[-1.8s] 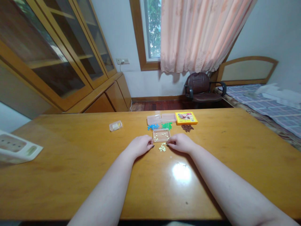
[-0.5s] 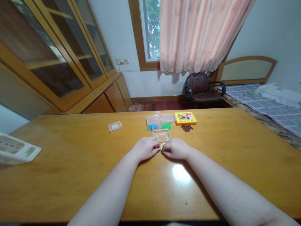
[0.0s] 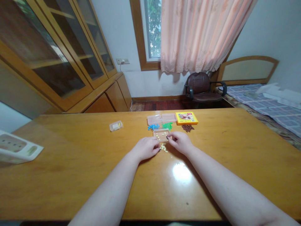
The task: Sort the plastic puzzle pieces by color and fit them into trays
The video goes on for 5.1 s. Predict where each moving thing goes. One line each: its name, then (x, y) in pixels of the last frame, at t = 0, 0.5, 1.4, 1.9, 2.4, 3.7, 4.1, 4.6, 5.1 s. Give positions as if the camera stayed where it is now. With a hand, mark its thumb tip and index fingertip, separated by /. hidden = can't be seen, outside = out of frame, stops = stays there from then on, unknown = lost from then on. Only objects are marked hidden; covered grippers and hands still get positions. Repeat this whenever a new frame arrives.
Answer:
left hand: (160, 148)/(159, 149) (158, 142)/(159, 141) (156, 137)/(157, 136) (162, 150)/(164, 148) (157, 146)/(160, 147) (156, 138)/(157, 136) (161, 148)/(163, 147) (158, 147)/(159, 147) (157, 145)/(157, 146)
right hand: (168, 139)/(167, 139) (167, 147)/(165, 147) (165, 147)/(163, 148) (170, 137)/(167, 136) (169, 152)/(169, 152) (168, 151)/(167, 151) (169, 150)/(167, 152) (170, 137)/(168, 135) (167, 146)/(164, 145)

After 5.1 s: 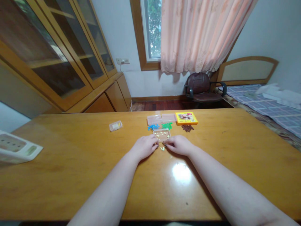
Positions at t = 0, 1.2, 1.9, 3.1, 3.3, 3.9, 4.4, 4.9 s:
left hand: (157, 145)/(157, 146) (156, 138)/(157, 137) (160, 148)/(159, 149) (160, 144)/(152, 122) (159, 143)/(152, 122) (159, 144)/(153, 123) (158, 142)/(156, 127) (158, 140)/(162, 137)
right hand: (167, 146)/(163, 145) (167, 146)/(166, 146) (168, 142)/(165, 141) (166, 141)/(167, 141) (168, 136)/(168, 133) (170, 135)/(172, 122) (172, 134)/(170, 126) (170, 135)/(168, 138)

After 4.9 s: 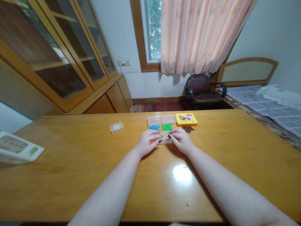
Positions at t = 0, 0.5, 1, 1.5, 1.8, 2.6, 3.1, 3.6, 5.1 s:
clear plastic box with pale yellow pieces: (164, 137) (164, 138) (164, 138) (164, 138) (162, 142) (133, 129) (133, 127) stops
clear hinged plastic box: (155, 121) (155, 121) (155, 121) (155, 121) (155, 121) (155, 121) (155, 121) (155, 122) (163, 138)
pile of blue puzzle pieces: (154, 128) (154, 128) (154, 128) (154, 128) (154, 128) (154, 128) (154, 128) (154, 128) (161, 146)
left hand: (159, 141)/(163, 138) (161, 144)/(165, 140) (161, 147)/(166, 141) (161, 146)/(165, 142) (163, 151)/(167, 143) (144, 135)/(136, 128) (156, 137)/(159, 129) (159, 133)/(157, 124) (156, 138)/(153, 129)
right hand: (170, 136)/(168, 139) (167, 139)/(165, 137) (167, 140)/(165, 132) (167, 141)/(165, 133) (166, 145)/(162, 137) (167, 140)/(165, 135) (167, 139)/(164, 134) (167, 138)/(165, 134) (171, 133)/(168, 128)

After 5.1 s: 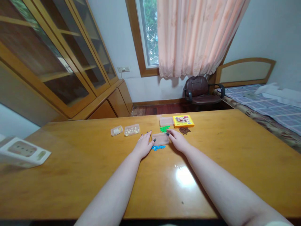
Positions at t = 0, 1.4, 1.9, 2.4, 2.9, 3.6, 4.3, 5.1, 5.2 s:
clear hinged plastic box: (160, 139) (164, 137) (163, 140) (161, 139) (161, 138) (161, 139) (162, 138) (167, 142) (167, 142)
pile of blue puzzle pieces: (159, 148) (164, 154) stops
left hand: (155, 140)/(152, 132) (166, 159)/(171, 148) (155, 141)/(154, 133) (160, 144)/(158, 132) (160, 143)/(158, 131) (160, 140)/(156, 133) (161, 144)/(156, 131) (160, 146)/(163, 136) (160, 146)/(163, 135)
right hand: (169, 135)/(166, 131) (166, 142)/(164, 131) (166, 145)/(164, 134) (164, 144)/(160, 137) (164, 141)/(160, 137) (164, 139)/(162, 140) (167, 134)/(165, 136) (177, 125)/(174, 128) (177, 125)/(174, 127)

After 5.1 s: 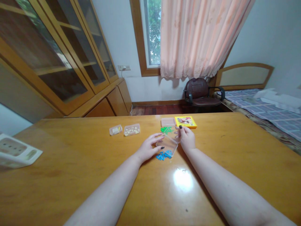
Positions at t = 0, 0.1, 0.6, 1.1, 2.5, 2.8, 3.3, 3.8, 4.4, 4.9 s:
clear hinged plastic box: (169, 143) (169, 143) (162, 138) stops
left hand: (162, 147)/(165, 137) (162, 147)/(165, 136) (159, 143)/(156, 132) (159, 144)/(156, 135) (156, 158)/(156, 156) (155, 158)/(155, 155) (155, 155)/(156, 155) (155, 153)/(155, 154) (156, 144)/(158, 142) (159, 153)/(159, 153)
right hand: (180, 126)/(176, 129) (180, 126)/(176, 128) (172, 132)/(171, 130) (173, 131)/(172, 130) (173, 150)/(170, 151) (173, 150)/(172, 151) (172, 143)/(169, 143) (171, 150)/(168, 150) (171, 150)/(171, 151) (171, 142)/(168, 139)

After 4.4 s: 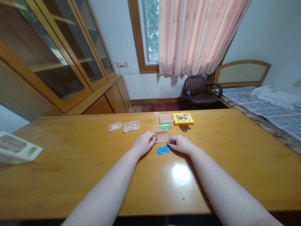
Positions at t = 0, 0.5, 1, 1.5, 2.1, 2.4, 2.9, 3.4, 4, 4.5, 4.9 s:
left hand: (155, 140)/(157, 138) (158, 148)/(158, 148) (157, 146)/(157, 147) (154, 141)/(156, 140) (154, 147)/(154, 147) (156, 140)/(157, 138) (156, 148)/(157, 149) (156, 148)/(157, 149) (155, 141)/(156, 139) (156, 150)/(156, 150) (156, 149)/(156, 150)
right hand: (170, 145)/(169, 147) (169, 137)/(167, 135) (168, 145)/(168, 146) (168, 144)/(168, 146) (169, 146)/(166, 146) (169, 147)/(166, 146) (169, 147)/(168, 147) (169, 145)/(168, 146) (172, 145)/(169, 144) (174, 145)/(171, 146) (172, 144)/(171, 145)

